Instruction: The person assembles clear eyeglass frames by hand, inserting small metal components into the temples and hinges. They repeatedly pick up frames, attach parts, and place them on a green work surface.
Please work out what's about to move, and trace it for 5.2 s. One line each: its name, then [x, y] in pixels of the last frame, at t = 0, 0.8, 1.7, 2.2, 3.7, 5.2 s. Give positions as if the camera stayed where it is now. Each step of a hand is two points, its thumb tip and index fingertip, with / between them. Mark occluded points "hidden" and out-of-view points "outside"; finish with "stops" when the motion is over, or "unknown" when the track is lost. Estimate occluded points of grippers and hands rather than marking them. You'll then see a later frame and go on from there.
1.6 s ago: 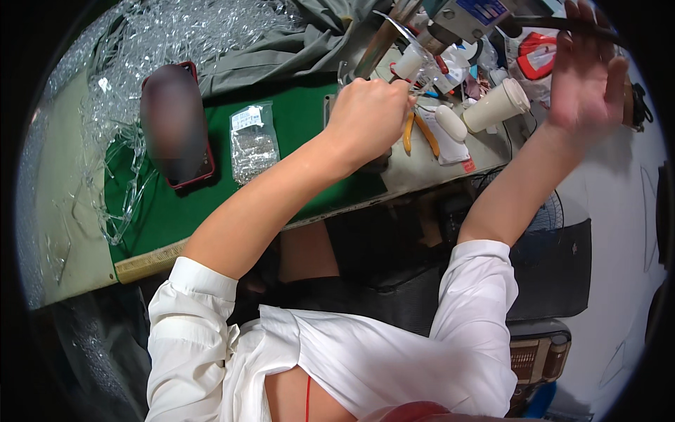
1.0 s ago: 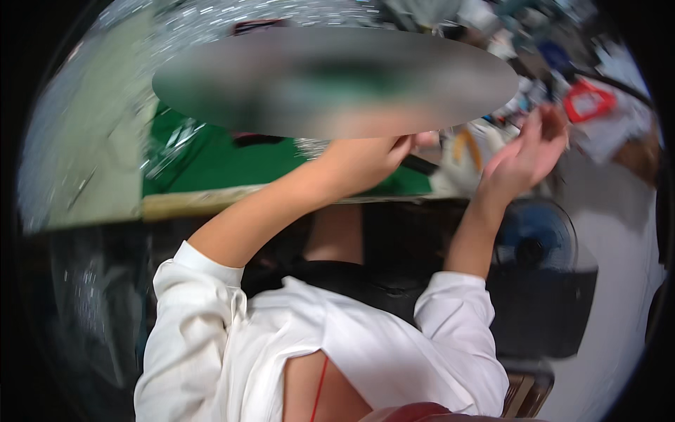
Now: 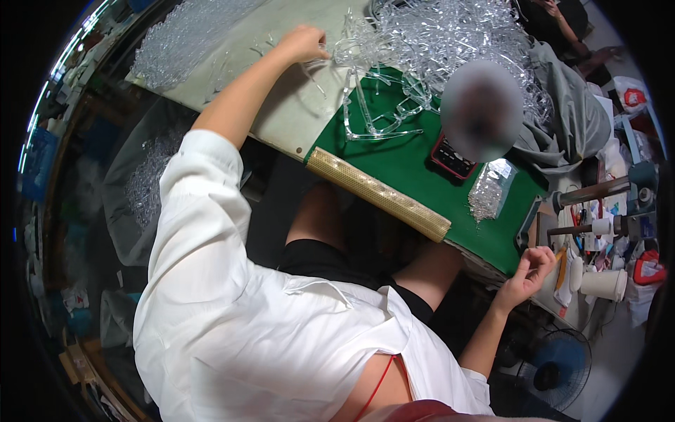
clear eyeglass frame: [320, 60] hidden [430, 263] [438, 240] [485, 272] [500, 260]
right hand: [527, 254]/[530, 251] [489, 245]/[491, 236] [487, 239]/[488, 233] [478, 235]/[484, 233] [510, 271]/[519, 263] [532, 270]/[539, 258]

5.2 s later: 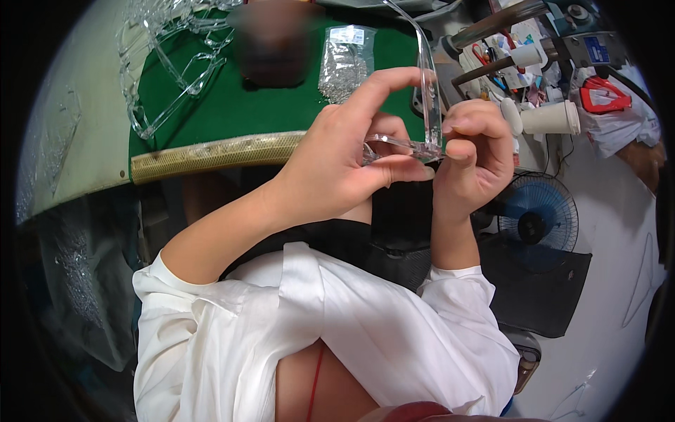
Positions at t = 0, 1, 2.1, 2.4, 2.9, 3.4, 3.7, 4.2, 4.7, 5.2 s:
clear eyeglass frame: [395, 146] [437, 108] [506, 55] [508, 58] [464, 81] [153, 205] [173, 153] [229, 159] [237, 151] [243, 148]
press lever with red knob: hidden hidden hidden [620, 132] [621, 79] stops
left hand: [415, 172]/[421, 80] [449, 126]/[457, 57] [501, 78]/[502, 75] [505, 79]/[504, 77] [441, 109]/[499, 65] [95, 138]/[118, 84] [180, 155]/[208, 60] [223, 170]/[219, 56] [235, 166]/[237, 66] [246, 158]/[239, 62]
right hand: [444, 147]/[449, 123] [460, 117]/[476, 92] [588, 86]/[585, 80] [643, 155]/[640, 140] [532, 99]/[536, 85] [368, 124]/[364, 114] [360, 121]/[365, 115] [378, 111]/[376, 110] [375, 120]/[373, 118] [385, 125]/[383, 121]

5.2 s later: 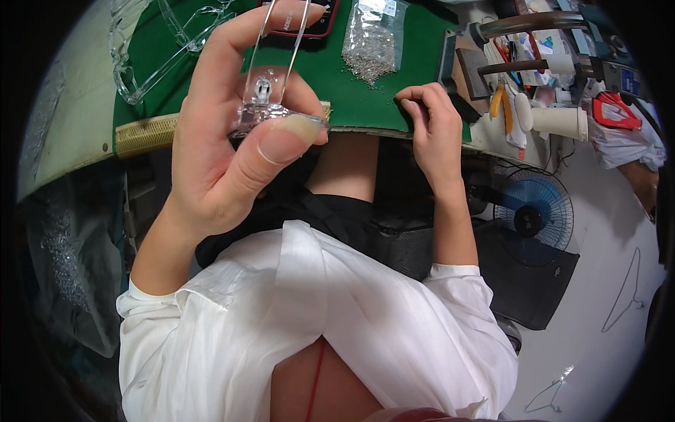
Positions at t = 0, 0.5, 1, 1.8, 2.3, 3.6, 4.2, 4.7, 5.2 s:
clear eyeglass frame: [274, 116] [261, 122] [254, 130] [419, 154] [446, 165] [447, 158] [452, 152] [491, 117] [560, 97]
left hand: [296, 132]/[271, 8] [296, 139]/[270, 13] [310, 146]/[290, 19] [417, 168]/[424, 65] [442, 182]/[466, 102] [471, 179]/[464, 118] [471, 180]/[472, 107] [492, 134]/[478, 56] [514, 98]/[504, 87]
right hand: [408, 103]/[405, 99] [403, 108]/[403, 103] [393, 108]/[398, 104] [449, 103]/[444, 110] [470, 155]/[478, 135] [459, 158]/[477, 128] [456, 160]/[480, 133] [488, 125]/[470, 95] [561, 94]/[546, 79]

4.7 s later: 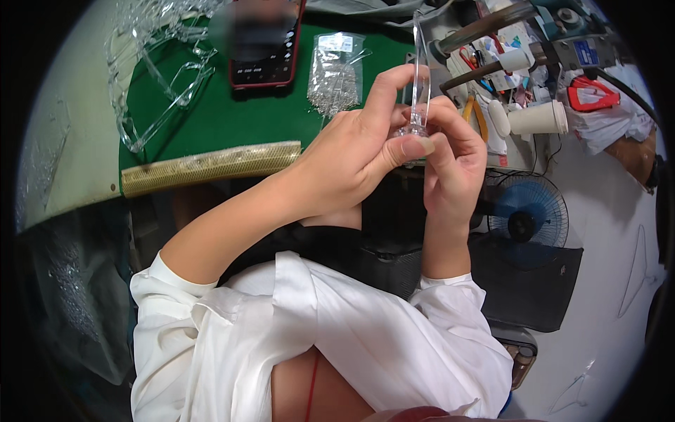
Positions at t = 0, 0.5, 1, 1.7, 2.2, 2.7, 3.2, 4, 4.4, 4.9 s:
clear eyeglass frame: [406, 131] [509, 92] [509, 70] [491, 61] [44, 232] [47, 151] stops
clear eyeglass frame: [127, 111] [127, 111] [127, 111] [127, 111] [127, 111] [127, 111] [115, 175] [211, 255] [258, 270] [294, 273]
left hand: [432, 146]/[418, 75] [474, 106]/[462, 98] [493, 88]/[475, 84] [473, 91]/[466, 83] [37, 239]/[42, 220] [74, 126]/[72, 122] [76, 102]/[88, 119] [238, 307]/[228, 161] [295, 289]/[287, 199] [318, 294]/[323, 203]
right hand: [428, 138]/[414, 114] [519, 90]/[503, 80] [579, 88]/[577, 83] [610, 111]/[622, 108] [438, 102]/[444, 94] [438, 127]/[442, 119] [309, 197]/[294, 169] [367, 130]/[367, 123] [353, 127]/[361, 122] [349, 123]/[357, 123]

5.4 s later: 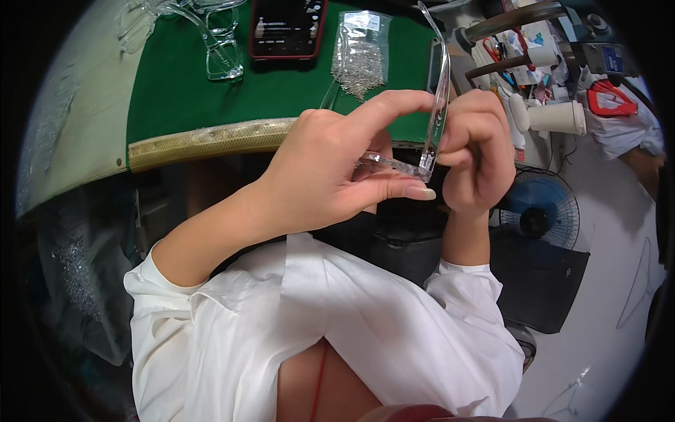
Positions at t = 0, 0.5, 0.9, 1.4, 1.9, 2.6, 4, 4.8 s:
clear eyeglass frame: [390, 166] [403, 160] [402, 159] [404, 161] [408, 153] [480, 88] [523, 60] [156, 229]
left hand: [393, 190]/[416, 106] [404, 187]/[429, 111] [406, 187]/[427, 113] [410, 183]/[429, 108] [416, 183]/[433, 113] [471, 101]/[483, 82] [519, 74]/[521, 71] [179, 197]/[132, 117]
right hand: [435, 142]/[441, 129] [432, 151]/[447, 138] [432, 152]/[446, 138] [444, 152]/[447, 134] [450, 159]/[450, 137] [520, 95]/[509, 72] [651, 177]/[640, 155] [370, 144]/[366, 109]

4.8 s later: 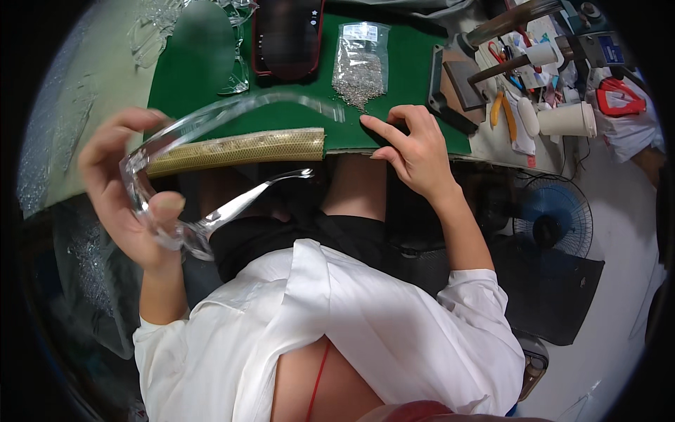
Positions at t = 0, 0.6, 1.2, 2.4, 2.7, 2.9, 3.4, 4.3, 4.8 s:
clear eyeglass frame: [163, 224] [207, 178] [267, 164] [411, 165] [411, 162] [415, 160] [418, 160] [414, 160] [411, 156]
left hand: [181, 197]/[145, 130] [191, 199]/[251, 61] [253, 176]/[276, 59] [432, 186]/[425, 107] [413, 177]/[425, 104] [418, 178]/[428, 105] [418, 176]/[429, 103] [422, 179]/[430, 111] [437, 178]/[430, 123]
right hand: [372, 152]/[368, 118] [381, 141]/[384, 115] [382, 115]/[386, 108] [422, 144]/[438, 135] [422, 147]/[437, 132] [419, 145]/[436, 131] [428, 143]/[439, 129] [422, 142]/[439, 127] [421, 147]/[439, 125]

